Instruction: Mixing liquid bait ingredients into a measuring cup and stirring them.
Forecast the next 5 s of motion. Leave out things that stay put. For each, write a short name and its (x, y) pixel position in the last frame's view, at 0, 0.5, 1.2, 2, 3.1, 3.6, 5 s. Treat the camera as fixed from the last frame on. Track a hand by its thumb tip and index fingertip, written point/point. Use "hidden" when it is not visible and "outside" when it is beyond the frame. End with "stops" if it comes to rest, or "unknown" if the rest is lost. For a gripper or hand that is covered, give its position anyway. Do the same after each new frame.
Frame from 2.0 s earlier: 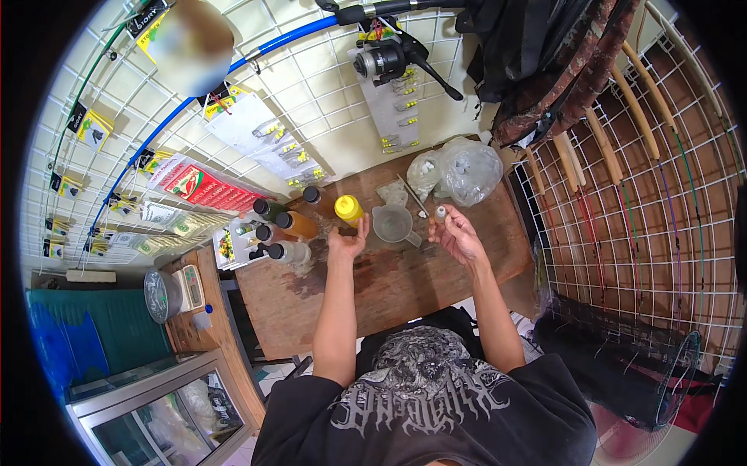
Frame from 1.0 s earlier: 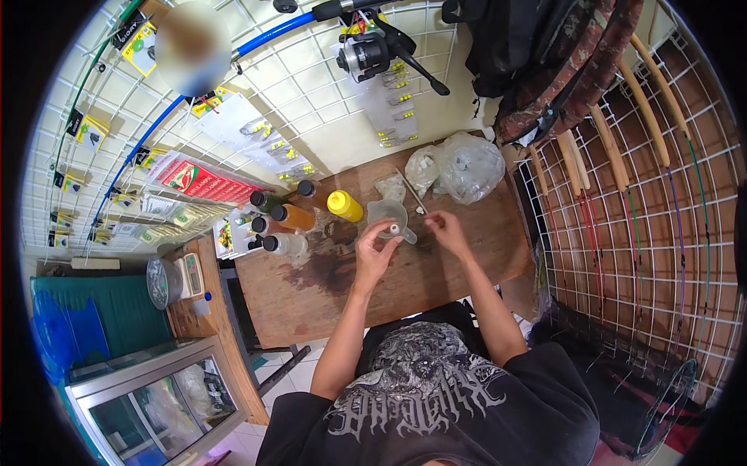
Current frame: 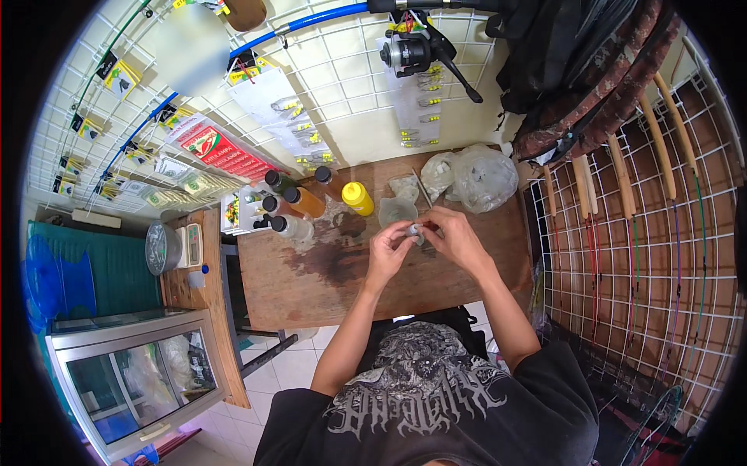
small dropper bottle: (411, 231) (408, 239) (397, 238) (405, 225) (388, 227) (355, 233) (212, 409)
small white bottle cap: (430, 214) (430, 214) (430, 214) (417, 217) (405, 220) (363, 226) (209, 404)
left hand: (413, 239)/(410, 223) (407, 245)/(410, 232) (402, 246)/(399, 231) (407, 235)/(402, 221) (393, 235)/(391, 219) (362, 243)/(357, 226) (216, 406)/(209, 404)
right hand: (422, 230)/(421, 222) (421, 239)/(419, 233) (442, 220)/(442, 208) (428, 222)/(418, 208) (404, 233)/(408, 222) (364, 235)/(361, 224) (210, 398)/(207, 394)

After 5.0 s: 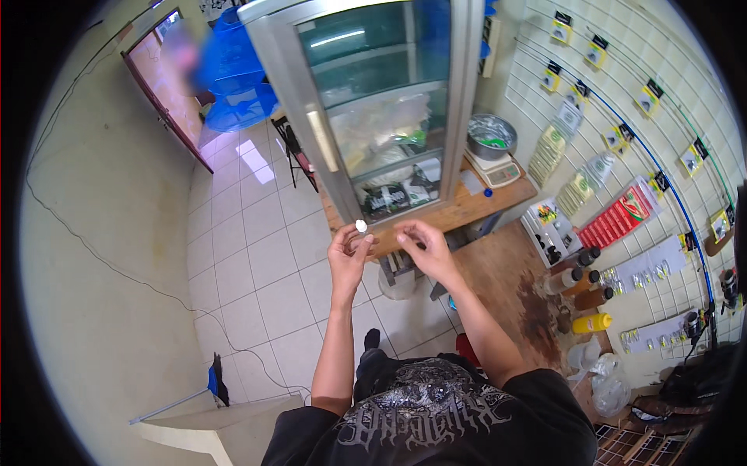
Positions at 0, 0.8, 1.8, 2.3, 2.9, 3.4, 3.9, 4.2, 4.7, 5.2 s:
small dropper bottle: (358, 231) (324, 183) (348, 176) (403, 79) (420, 20) (411, 42) (415, 42) (415, 42) hidden hidden
small white bottle cap: (361, 225) (326, 178) (348, 172) (405, 73) (421, 17) (412, 39) (415, 39) (415, 40) hidden hidden
metal-framed glass cabinet door: (376, 111) (376, 111) (472, 130) (518, 154) (547, 147) (551, 144) (553, 141) (551, 140) (545, 140) (443, 133)
left hand: (371, 237)/(363, 225) (333, 191)/(335, 177) (354, 185)/(355, 169) (411, 90)/(407, 79) (427, 26)/(417, 27) (413, 47)/(405, 45) (419, 49)/(409, 45) (420, 47)/(406, 41) (423, 34)/(414, 35) (371, 211)/(366, 208)
right hand: (398, 235)/(396, 228) (332, 171)/(330, 176) (395, 226)/(402, 216) (481, 253)/(486, 244) (527, 245)/(541, 238) (525, 250)/(539, 245) (522, 250)/(534, 247) (523, 250)/(534, 245) (512, 257)/(526, 257) (408, 267)/(420, 263)

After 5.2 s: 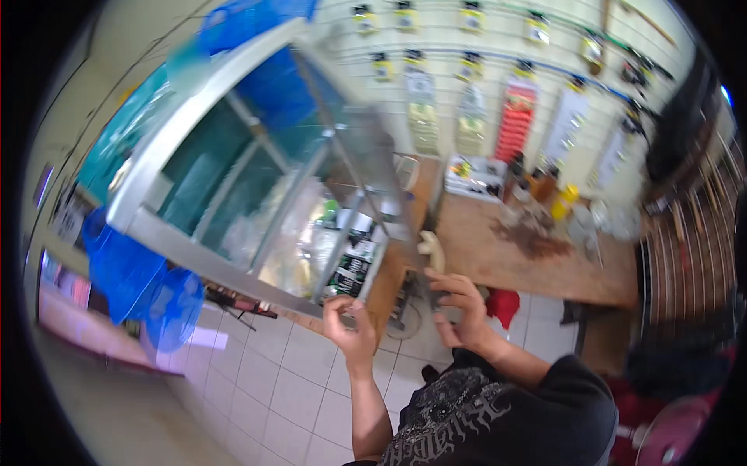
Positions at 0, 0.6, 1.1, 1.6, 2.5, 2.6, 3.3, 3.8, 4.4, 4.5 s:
metal-framed glass cabinet door: (373, 192) (296, 196) (325, 211) stops
clear plastic measuring cup: (582, 223) (582, 223) (582, 223) (582, 223) (582, 223) (582, 223) (582, 223) (579, 233) stops
left hand: (361, 300)/(355, 301) (336, 308)/(328, 306) (313, 301)/(306, 297) (409, 260)/(407, 267) (542, 225)/(536, 215) (548, 219)/(544, 207) (547, 240)/(543, 233) (556, 247)/(552, 240) (505, 232)/(482, 224) (507, 228)/(485, 217)
right hand: (435, 311)/(445, 299) (467, 314)/(474, 300) (533, 316)/(541, 308) (570, 306)/(577, 298) (581, 304)/(588, 297) (587, 297)/(591, 293) (590, 269)/(593, 265) (585, 249)/(582, 246) stops

